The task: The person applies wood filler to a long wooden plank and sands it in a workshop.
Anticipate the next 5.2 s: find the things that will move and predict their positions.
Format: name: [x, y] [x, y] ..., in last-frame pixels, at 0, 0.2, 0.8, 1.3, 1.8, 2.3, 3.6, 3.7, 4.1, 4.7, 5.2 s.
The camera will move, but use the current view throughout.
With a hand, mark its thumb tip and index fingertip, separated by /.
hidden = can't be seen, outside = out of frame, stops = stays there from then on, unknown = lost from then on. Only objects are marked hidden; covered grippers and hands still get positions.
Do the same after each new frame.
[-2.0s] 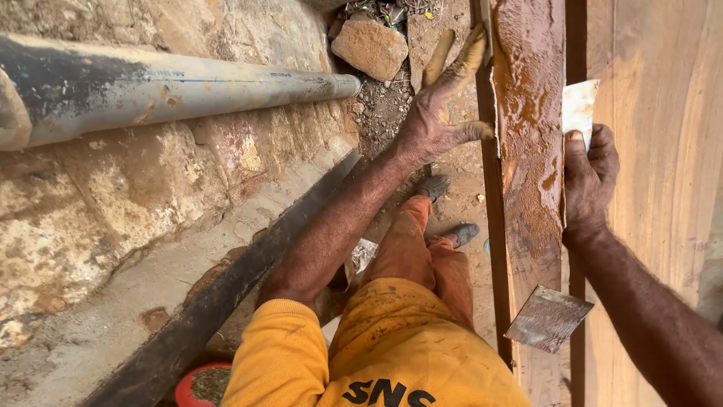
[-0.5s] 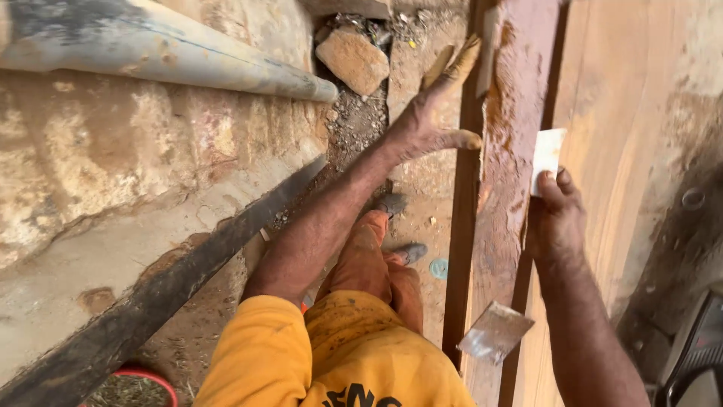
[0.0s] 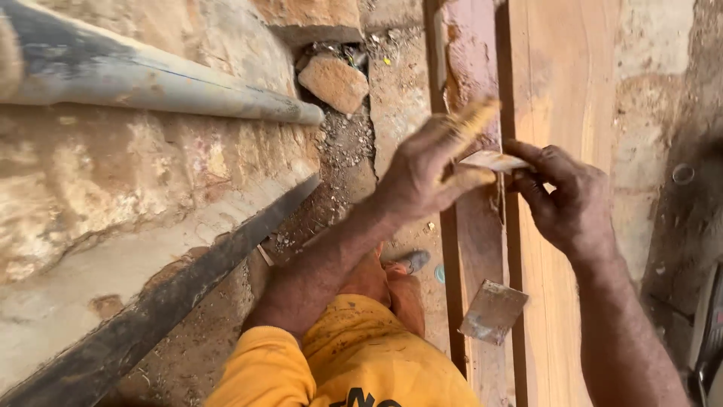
white rectangular scraper blade: [495, 162] [474, 138] hidden hidden hidden hidden hidden hidden hidden hidden hidden
left hand: [490, 170]/[487, 109] [450, 143]/[453, 116] outside outside outside outside [455, 3]/outside [453, 5]/outside [442, 32]/[434, 2] [439, 115]/[433, 91] [450, 111]/[439, 86]
right hand: [523, 167]/[518, 144] [495, 165]/[502, 133] [547, 214]/[549, 197] [546, 224]/[549, 208] [546, 234]/[547, 217] [542, 222]/[541, 207] [515, 150]/[514, 134] [514, 151]/[518, 138] [517, 153]/[516, 140] [510, 164]/[506, 148] [509, 167]/[506, 153]

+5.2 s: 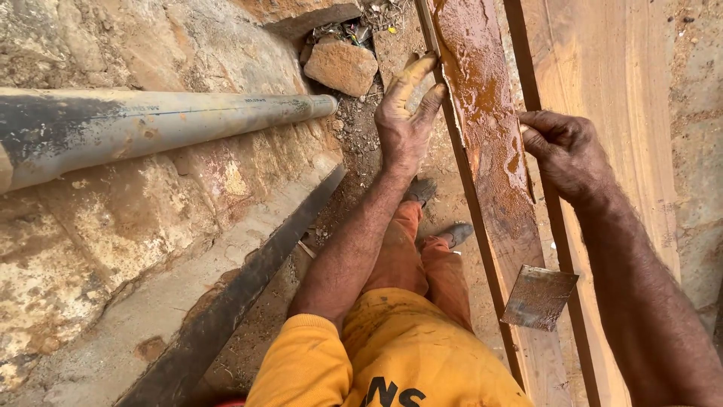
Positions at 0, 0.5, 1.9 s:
stained metal scraper plate: [539, 298] [539, 298] [586, 330]
left hand: [442, 90]/[426, 64] [448, 92]/[436, 53] [461, 228]/[557, 167]
right hand: [521, 137]/[517, 120] [521, 139]/[519, 122] [597, 328]/[615, 327]

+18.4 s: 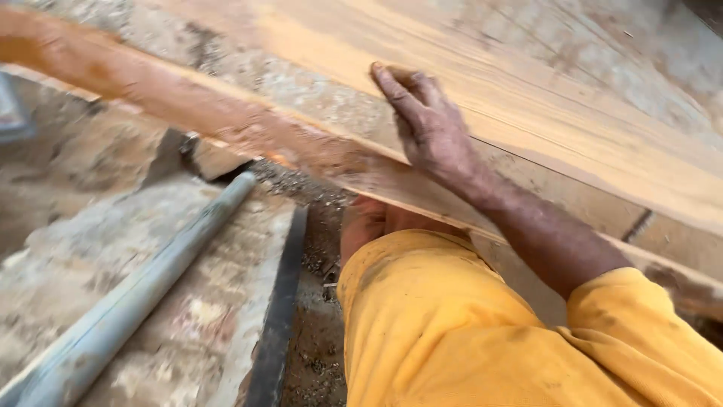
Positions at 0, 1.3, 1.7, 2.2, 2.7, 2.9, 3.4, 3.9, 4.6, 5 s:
stained metal scraper plate: hidden [685, 352] [648, 340] [633, 355] outside outside outside outside outside outside
long narrow wooden plank with filler patches: [390, 181] [390, 181] [390, 181] [390, 181] [390, 181] [390, 181] [390, 181] [390, 181] outside outside
right hand: [402, 118]/[372, 83] [688, 357]/[689, 338] [649, 346]/[650, 329] [638, 359]/[636, 347] outside outside outside outside outside outside

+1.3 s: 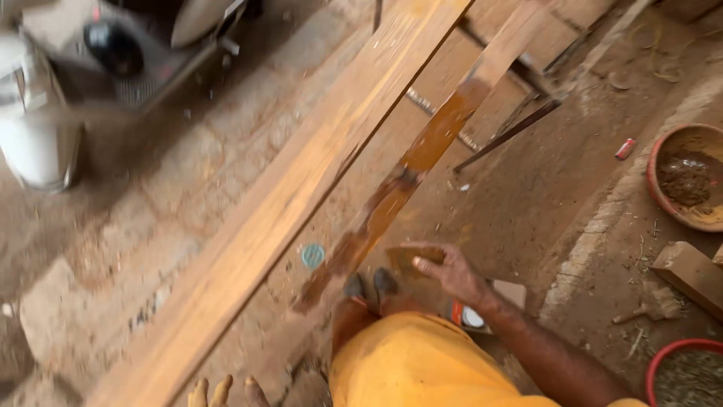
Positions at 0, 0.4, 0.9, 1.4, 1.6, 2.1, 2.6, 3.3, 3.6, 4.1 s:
stained metal scraper plate: [413, 260] [430, 254] [496, 221] [647, 158] [668, 121] [676, 70] [710, 2] outside outside outside
long narrow wooden plank with filler patches: [463, 107] [463, 107] [463, 107] [463, 107] [463, 107] [463, 107] [463, 107] [508, 20] [531, 22] [580, 30]
right hand: [414, 263]/[404, 247] [433, 258]/[423, 244] [500, 221]/[492, 212] [647, 159]/[642, 151] [670, 123]/[661, 114] [681, 70]/[674, 68] [712, 0]/[702, 3] outside outside outside

